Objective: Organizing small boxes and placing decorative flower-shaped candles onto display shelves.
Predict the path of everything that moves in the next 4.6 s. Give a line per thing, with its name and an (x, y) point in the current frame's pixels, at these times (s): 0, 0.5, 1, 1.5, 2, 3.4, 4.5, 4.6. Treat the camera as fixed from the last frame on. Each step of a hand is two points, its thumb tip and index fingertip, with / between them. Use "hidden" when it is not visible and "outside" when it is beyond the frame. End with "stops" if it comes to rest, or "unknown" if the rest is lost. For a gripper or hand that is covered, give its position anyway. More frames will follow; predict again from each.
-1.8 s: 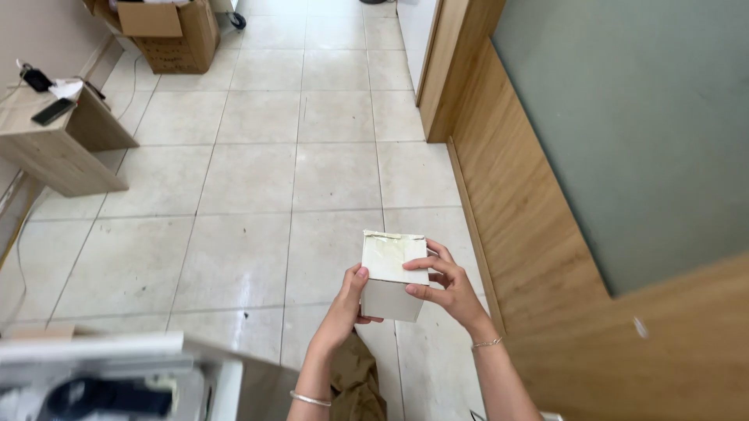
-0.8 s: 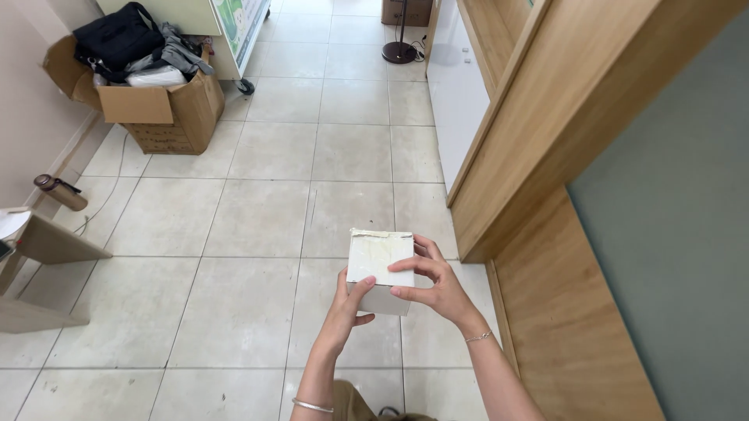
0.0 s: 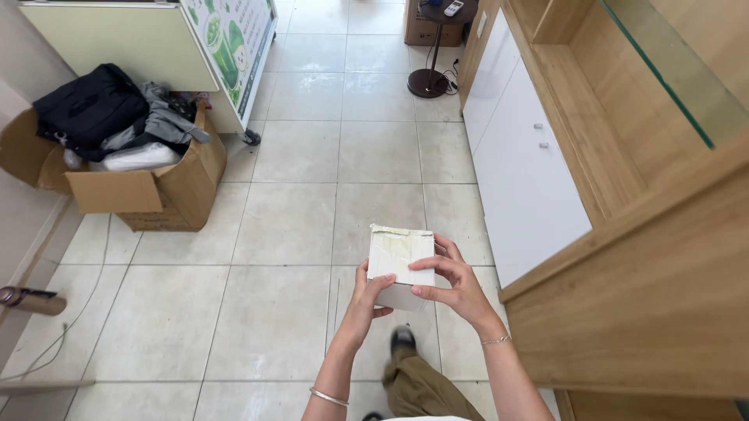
small white taped cardboard box: (400, 264) (381, 106) (360, 8) outside outside outside outside outside
left hand: (387, 275)/(374, 256) (372, 104)/(361, 111) (351, 1)/(345, 16) outside outside outside outside outside
right hand: (414, 290)/(412, 269) (391, 109)/(389, 97) (366, 6)/outside outside outside outside outside outside

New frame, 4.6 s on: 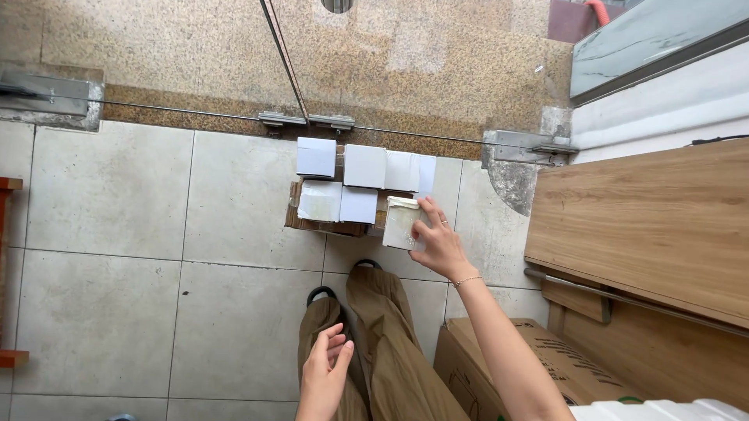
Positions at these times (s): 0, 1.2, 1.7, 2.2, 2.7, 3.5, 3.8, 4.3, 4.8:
left hand: (349, 342)/(340, 326) (371, 331)/(359, 318) outside outside outside outside outside outside outside
right hand: (415, 250)/(420, 239) (400, 241)/(400, 220) (277, 366)/(256, 357) outside outside outside outside outside outside

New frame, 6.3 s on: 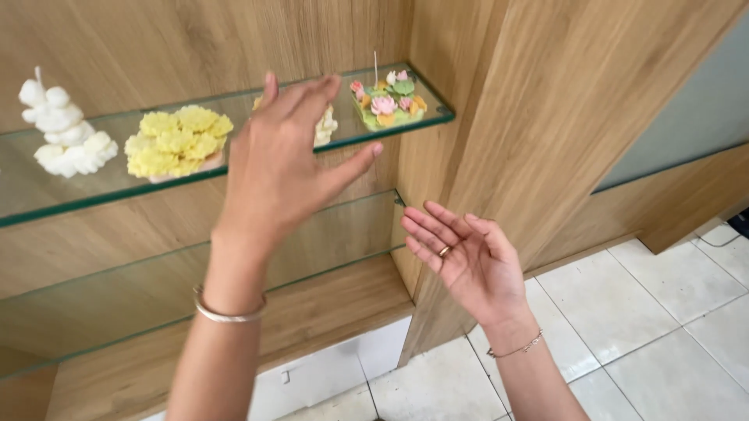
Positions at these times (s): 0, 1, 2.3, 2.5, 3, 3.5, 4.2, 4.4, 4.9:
square green candle with pink flowers: (389, 103) (394, 93) (534, 261) (610, 302) outside outside outside outside outside
left hand: (372, 147)/(333, 74) (387, 136)/(391, 39) (535, 310)/(488, 206) (610, 350)/(581, 249) outside outside outside outside outside
right hand: (471, 214)/(426, 206) (454, 128)/(394, 121) (590, 275)/(550, 229) (673, 327)/(629, 270) outside outside outside outside outside

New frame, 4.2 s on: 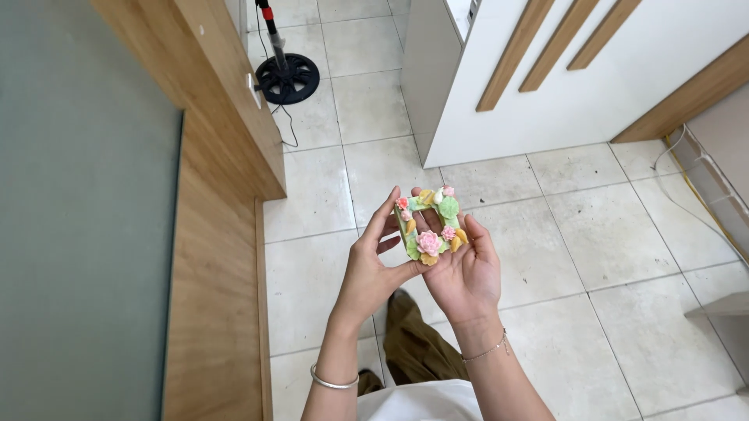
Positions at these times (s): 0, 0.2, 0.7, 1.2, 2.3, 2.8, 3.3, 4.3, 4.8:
square green candle with pink flowers: (429, 225) (412, 121) outside outside outside outside outside outside outside
left hand: (435, 263)/(397, 187) (419, 164)/(388, 107) (388, 9)/outside outside outside outside outside outside outside
right hand: (469, 220)/(438, 189) (446, 130)/(419, 108) outside outside outside outside outside outside outside

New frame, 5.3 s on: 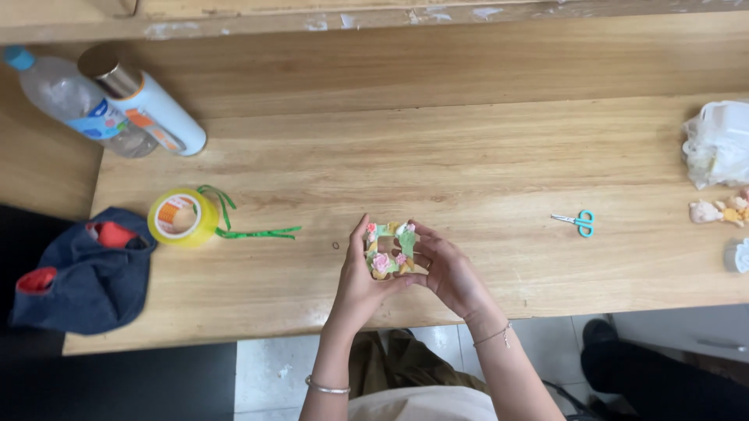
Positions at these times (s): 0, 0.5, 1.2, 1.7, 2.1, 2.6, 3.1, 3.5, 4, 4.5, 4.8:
square green candle with pink flowers: (390, 249) (379, 202) hidden hidden hidden (335, 126) (335, 126) (335, 126) hidden hidden hidden
left hand: (413, 279)/(368, 216) (394, 234)/(370, 185) (367, 143)/(361, 131) (376, 126)/(363, 114) (366, 132)/(348, 123) (328, 256)/(311, 247) (306, 389)/(284, 384) outside outside outside outside
right hand: (427, 239)/(408, 225) (425, 207)/(411, 197) (432, 251)/(426, 244) (435, 249)/(432, 243) (431, 247)/(427, 238) (420, 222)/(404, 213) (347, 286)/(332, 282) outside outside outside outside

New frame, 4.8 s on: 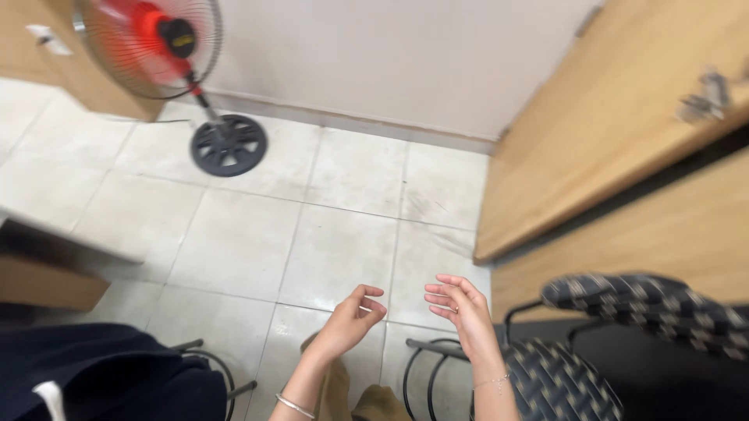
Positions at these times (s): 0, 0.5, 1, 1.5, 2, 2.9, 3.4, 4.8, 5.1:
left hand: (383, 308)/(380, 295) (279, 190)/(274, 181) (161, 127)/(153, 126) (72, 88)/(62, 94) outside outside outside outside outside
right hand: (448, 284)/(438, 278) (315, 169)/(309, 172) (191, 95)/(188, 103) (65, 49)/(64, 60) outside outside outside outside outside

